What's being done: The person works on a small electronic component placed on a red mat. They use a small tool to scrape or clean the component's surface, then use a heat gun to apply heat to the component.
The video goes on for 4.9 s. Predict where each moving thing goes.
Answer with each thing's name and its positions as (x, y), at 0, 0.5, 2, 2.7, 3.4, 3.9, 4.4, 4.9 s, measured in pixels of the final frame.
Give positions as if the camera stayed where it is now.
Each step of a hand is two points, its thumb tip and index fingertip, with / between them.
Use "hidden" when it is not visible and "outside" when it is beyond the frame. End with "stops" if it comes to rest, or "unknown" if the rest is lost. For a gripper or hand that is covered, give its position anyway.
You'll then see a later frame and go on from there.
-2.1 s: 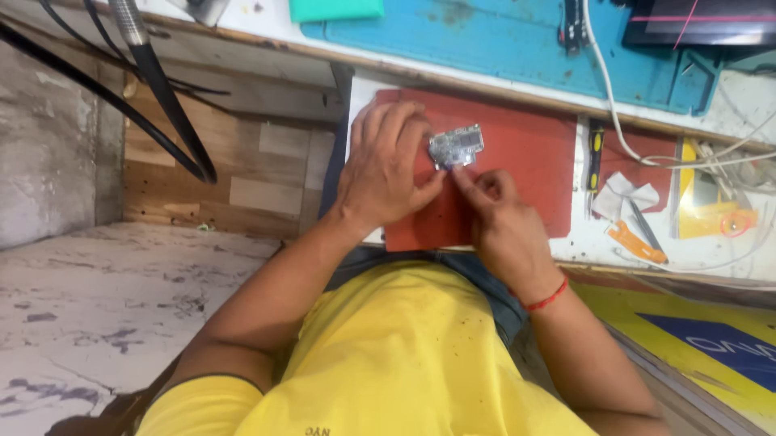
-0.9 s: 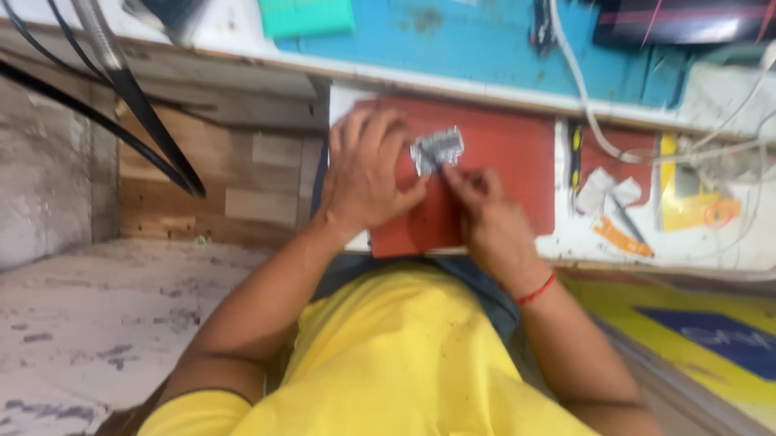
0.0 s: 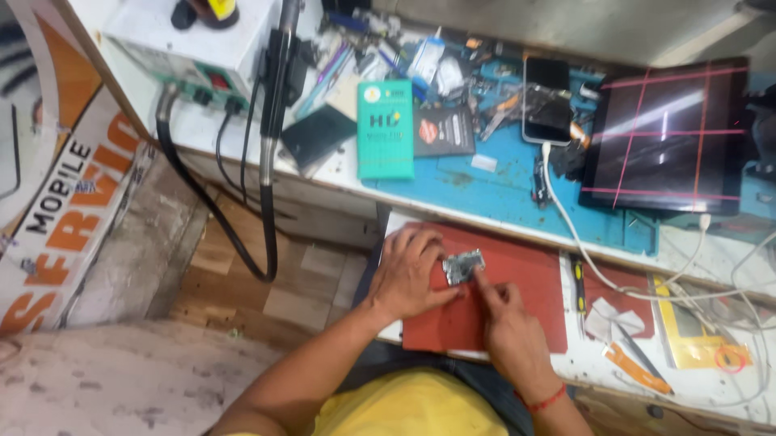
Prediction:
purple and teal toothbrush: (473, 272) (464, 277) (465, 272) (477, 262) (479, 255) (486, 254) (474, 245) (483, 257)
right hand: (494, 311)/(478, 267) (492, 312)/(469, 273) (487, 301)/(466, 263) (498, 295)/(479, 258) (497, 289)/(476, 254) (505, 306)/(487, 270) (492, 299)/(478, 259) (497, 303)/(481, 265)

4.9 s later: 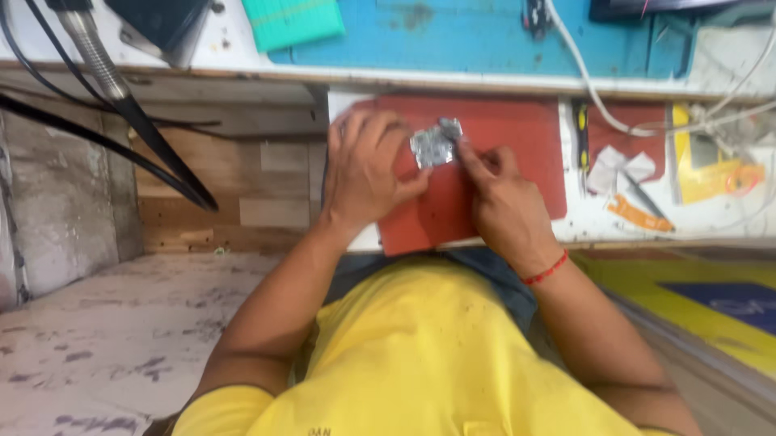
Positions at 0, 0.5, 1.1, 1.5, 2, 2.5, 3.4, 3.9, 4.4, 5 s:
purple and teal toothbrush: (456, 138) (508, 140) (516, 167) (548, 168) stops
black heat gun with hose: (73, 7) (73, 7) outside (393, 229) (466, 201) (360, 202) (317, 165) (348, 168) (348, 177) (350, 187)
left hand: (424, 176)/(408, 136) (406, 163)/(389, 131) outside (385, 197)/(338, 197) (427, 253)/(356, 243) (356, 188)/(360, 178) (317, 149)/(321, 142) (346, 161)/(345, 155) (346, 171)/(346, 165) (357, 171)/(357, 166)
right hand: (481, 190)/(455, 149) (512, 155)/(514, 122) (530, 168)/(537, 146) (458, 236)/(466, 204) (446, 206)/(463, 175) (446, 205)/(465, 157) (458, 156)/(452, 122) (462, 166)/(453, 136) (459, 162)/(455, 133) (459, 158)/(454, 128)

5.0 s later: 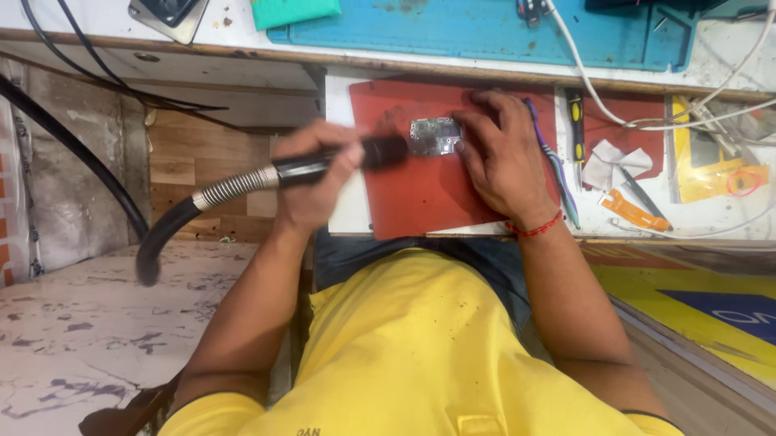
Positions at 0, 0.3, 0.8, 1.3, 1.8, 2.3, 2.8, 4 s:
black heat gun with hose: (348, 159) (358, 176) (350, 176) (352, 154) (342, 164) (346, 160) (334, 144) (349, 163)
left hand: (357, 148)/(357, 145) (359, 157)/(360, 153) (352, 161)/(351, 155) (342, 148)/(348, 141) (336, 152)/(343, 150) (340, 152)/(346, 145) (332, 141)/(336, 141) (339, 146)/(339, 151)

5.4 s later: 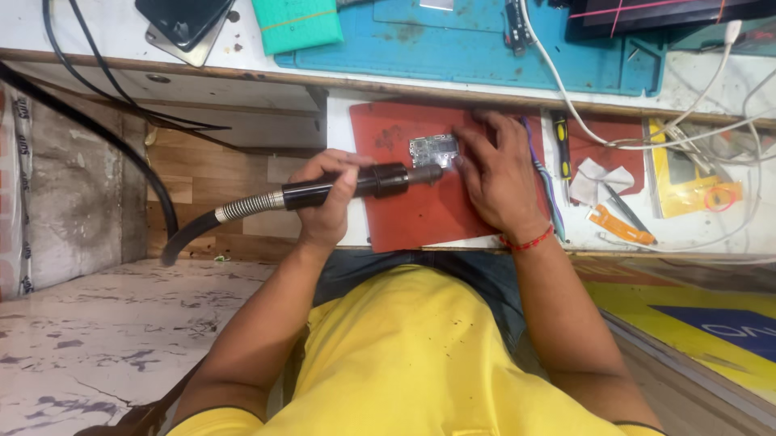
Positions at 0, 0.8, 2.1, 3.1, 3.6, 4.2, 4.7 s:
black heat gun with hose: (358, 184) (345, 159) (362, 179) (372, 170) (364, 168) (351, 179) (349, 171)
small circuit board: (434, 151) (437, 147) (437, 144) (446, 142) (448, 143) (426, 144) (428, 141)
left hand: (345, 162)/(344, 168) (341, 157)/(342, 156) (365, 176)/(362, 175) (371, 176)/(366, 167) (367, 171)/(365, 165) (341, 167)/(343, 169) (344, 162)/(345, 161)

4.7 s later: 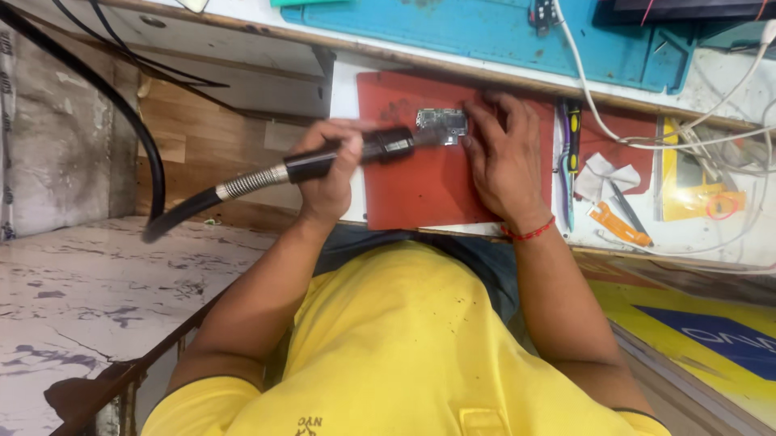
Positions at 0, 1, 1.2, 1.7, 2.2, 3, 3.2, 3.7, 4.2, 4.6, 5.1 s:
left hand: (355, 139)/(355, 139) (359, 142)/(358, 143) (354, 144)/(353, 145) (358, 144)/(357, 144) (367, 154)/(364, 148) (358, 147)/(355, 145) (360, 147)/(354, 147) (359, 146)/(355, 138) (370, 150)/(364, 143) (369, 145)/(362, 142) (365, 151)/(363, 149)

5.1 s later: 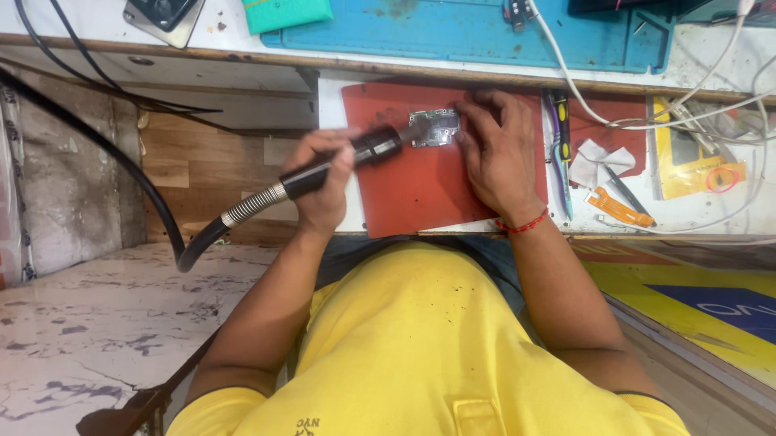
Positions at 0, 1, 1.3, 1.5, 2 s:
black heat gun with hose: (349, 157) (363, 164) (368, 170) (394, 178) outside
left hand: (350, 153)/(350, 151) (358, 156)/(353, 152) (368, 167)/(363, 164) (401, 189)/(389, 160) (141, 63)/(150, 34)
right hand: (459, 134)/(459, 105) (462, 135)/(461, 106) (464, 143)/(469, 104) (421, 190)/(420, 140) (461, 198)/(495, 155)

